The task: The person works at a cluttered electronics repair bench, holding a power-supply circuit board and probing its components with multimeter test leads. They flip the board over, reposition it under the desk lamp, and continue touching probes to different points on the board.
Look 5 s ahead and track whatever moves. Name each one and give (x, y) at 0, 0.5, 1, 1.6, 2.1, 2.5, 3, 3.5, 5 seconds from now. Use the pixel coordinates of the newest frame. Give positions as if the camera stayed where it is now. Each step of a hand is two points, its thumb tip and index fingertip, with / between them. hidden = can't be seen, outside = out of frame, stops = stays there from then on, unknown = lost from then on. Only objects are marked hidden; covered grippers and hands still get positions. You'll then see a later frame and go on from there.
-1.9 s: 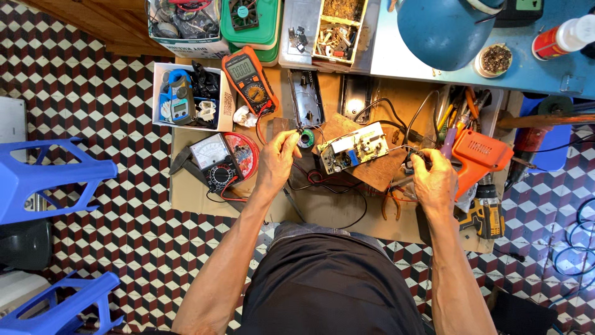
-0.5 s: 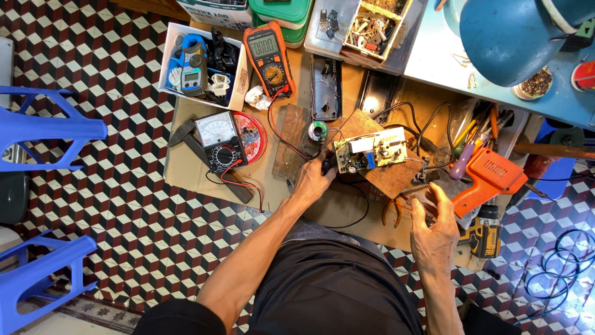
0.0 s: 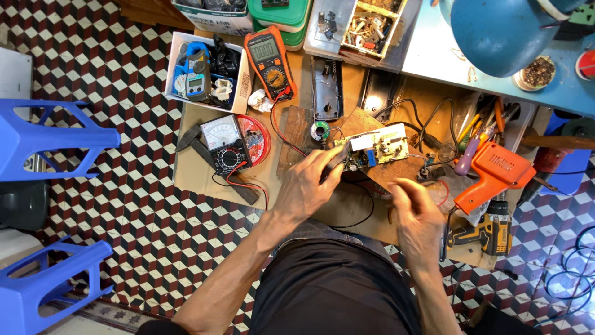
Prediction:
power-supply circuit board: (372, 148) (372, 149) (373, 153) (373, 155) (371, 156) (379, 157) (399, 137) (409, 115) (413, 106)
small square fan with LED: (426, 172) (406, 150) (437, 152) (430, 152) (426, 151) (419, 152) (442, 116) hidden hidden
left hand: (339, 171)/(338, 149) (337, 164)/(335, 146) (338, 155)/(336, 149) (336, 153)/(335, 149) (345, 158)/(341, 143) (368, 177)/(366, 141) (386, 142)/(376, 120) (395, 97)/(385, 114) (385, 93)/(405, 100)
right hand: (395, 189)/(394, 178) (414, 136)/(410, 130) (442, 140)/(442, 133) (433, 145)/(435, 138) (429, 146)/(434, 138) (423, 150)/(428, 139) (449, 116)/(459, 97) (453, 88)/(454, 77) (421, 117)/(432, 116)

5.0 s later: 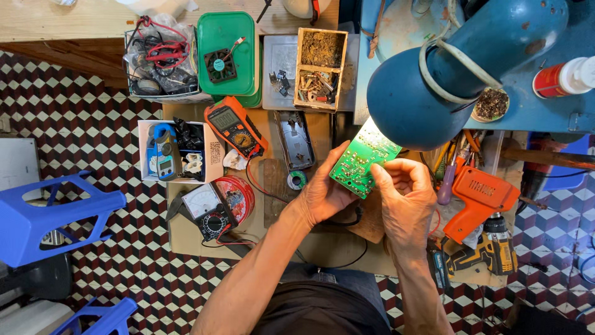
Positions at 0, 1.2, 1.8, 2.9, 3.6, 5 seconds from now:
power-supply circuit board: (365, 158) (376, 165) (384, 167) (402, 171) (397, 180) (388, 172)
left hand: (339, 145)/(362, 146) (354, 156)/(371, 158) (371, 158)/(369, 147) (383, 183)/(385, 156) (383, 175)/(384, 159) (373, 182)/(377, 160)
right hand: (375, 168)/(387, 164) (382, 172)/(387, 168) (405, 181)/(391, 169) (424, 192)/(414, 178) (424, 195)/(413, 185) (409, 193)/(401, 186)

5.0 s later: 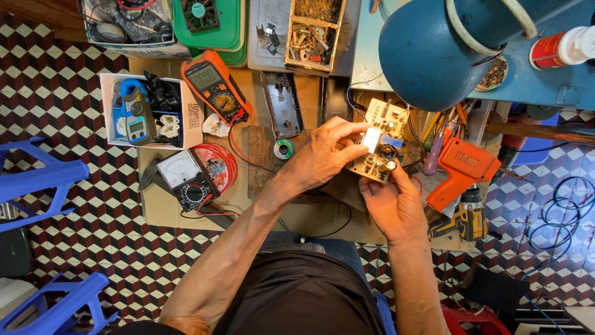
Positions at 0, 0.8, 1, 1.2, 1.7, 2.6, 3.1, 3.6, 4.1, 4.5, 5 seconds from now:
power-supply circuit board: (378, 140) (379, 141) (380, 141) (380, 141) (378, 142) (347, 152) (350, 156) (350, 156) (345, 162) (346, 160) (342, 152)
left hand: (365, 149)/(369, 127) (371, 150)/(371, 128) (372, 152)/(371, 129) (372, 154)/(371, 131) (368, 154)/(368, 132) (336, 170)/(339, 145) (341, 173)/(344, 147) (334, 173)/(337, 147) (315, 166)/(322, 149) (335, 184)/(325, 149) (338, 188)/(324, 145)
right hand: (397, 163)/(390, 156) (397, 165)/(389, 157) (397, 166)/(390, 158) (398, 166)/(389, 159) (395, 165)/(388, 158) (367, 180)/(359, 173) (368, 182)/(362, 177) (369, 183)/(362, 179) (359, 187)/(354, 181) (353, 188)/(349, 181) (362, 196)/(359, 187)

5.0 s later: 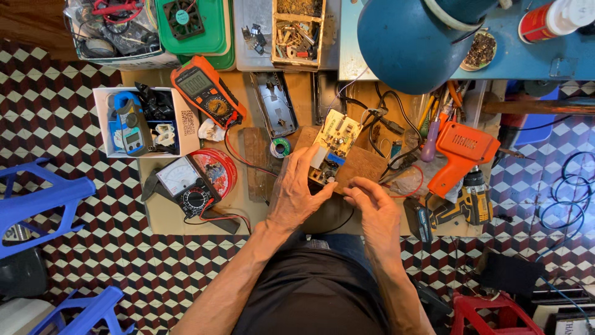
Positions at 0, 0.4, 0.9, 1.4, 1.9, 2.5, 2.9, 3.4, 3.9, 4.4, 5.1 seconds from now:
red test probe with lead: hidden hidden hidden hidden hidden hidden (259, 274) (271, 274) (282, 287) (269, 196) (290, 166)
black test probe with lead: hidden hidden hidden hidden hidden hidden hidden (289, 287) (289, 260) (367, 242) (379, 193)
left hand: (333, 184)/(315, 142) (261, 162)/(257, 141) (261, 193)/(260, 194) (209, 99)/(208, 99) (235, 227)/(235, 231) (243, 224)/(247, 226) (204, 229)/(225, 223) (295, 279)/(302, 264) (285, 288)/(288, 287) (278, 199)/(279, 189) (306, 171)/(306, 162)
right hand: (358, 190)/(355, 182) (415, 207)/(401, 211) (334, 219)/(335, 207) (298, 218)/(301, 210) (296, 221)/(300, 214) (298, 241)/(304, 233) (254, 291)/(255, 281) (290, 294)/(285, 281) (289, 264)/(293, 257) (364, 245)/(371, 238) (371, 186)/(376, 177)

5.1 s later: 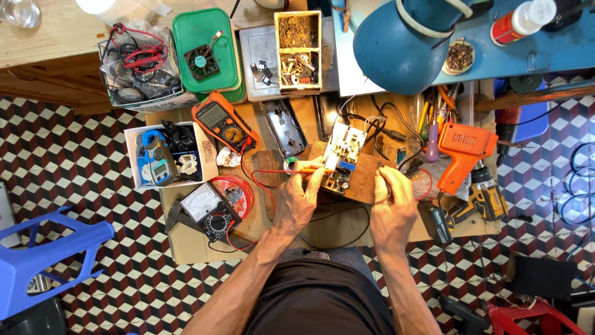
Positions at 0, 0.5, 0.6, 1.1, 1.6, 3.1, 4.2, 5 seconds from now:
red test probe with lead: (302, 171) (326, 181) (332, 184) (309, 177) (316, 177) (328, 189) (329, 188) (324, 182)
black test probe with lead: (387, 184) (367, 152) (365, 151) (392, 174) (370, 175) (372, 181) (372, 180) (367, 176)
left hand: (317, 173)/(316, 166) (328, 179)/(330, 177) (334, 183)/(335, 181) (310, 173)/(313, 172) (320, 177)/(316, 169) (335, 191)/(328, 180) (335, 189)/(329, 179) (328, 185)/(326, 177)
right hand: (379, 179)/(382, 170) (361, 138)/(361, 129) (355, 139)/(356, 129) (388, 172)/(389, 162) (364, 175)/(363, 166) (361, 180)/(360, 175) (361, 180)/(359, 175) (357, 176)/(356, 171)

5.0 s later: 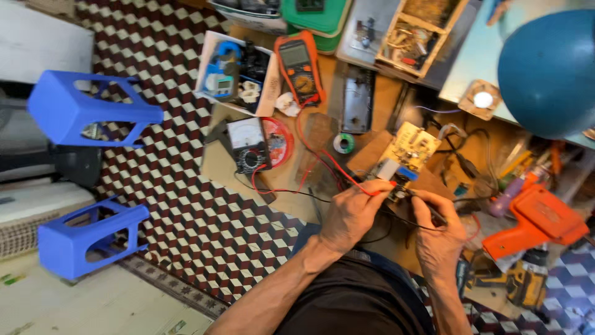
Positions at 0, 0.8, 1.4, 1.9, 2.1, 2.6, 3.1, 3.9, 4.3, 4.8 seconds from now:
red test probe with lead: (381, 190) (375, 187) (371, 191) (348, 231) (354, 233) (374, 247) (401, 242) (445, 233) (442, 230) (434, 222)
black test probe with lead: (428, 207) (425, 202) (434, 216) (359, 221) (360, 218) (377, 237) (375, 245) (367, 202) (374, 203) (373, 200)
left hand: (384, 196)/(386, 187) (380, 191)/(383, 181) (378, 197)/(379, 184) (352, 219)/(367, 227) (358, 238)/(368, 242) (360, 255)/(364, 248) (365, 251)/(386, 228) (381, 202)/(381, 189) (387, 201)/(388, 190) (385, 199)/(384, 190)
right hand: (417, 201)/(418, 195) (415, 196)/(416, 190) (427, 211)/(432, 202) (357, 238)/(362, 217) (361, 247)/(359, 219) (383, 254)/(375, 230) (380, 259)/(373, 240) (436, 229)/(444, 220) (432, 220)/(437, 211) (425, 216)/(426, 210)

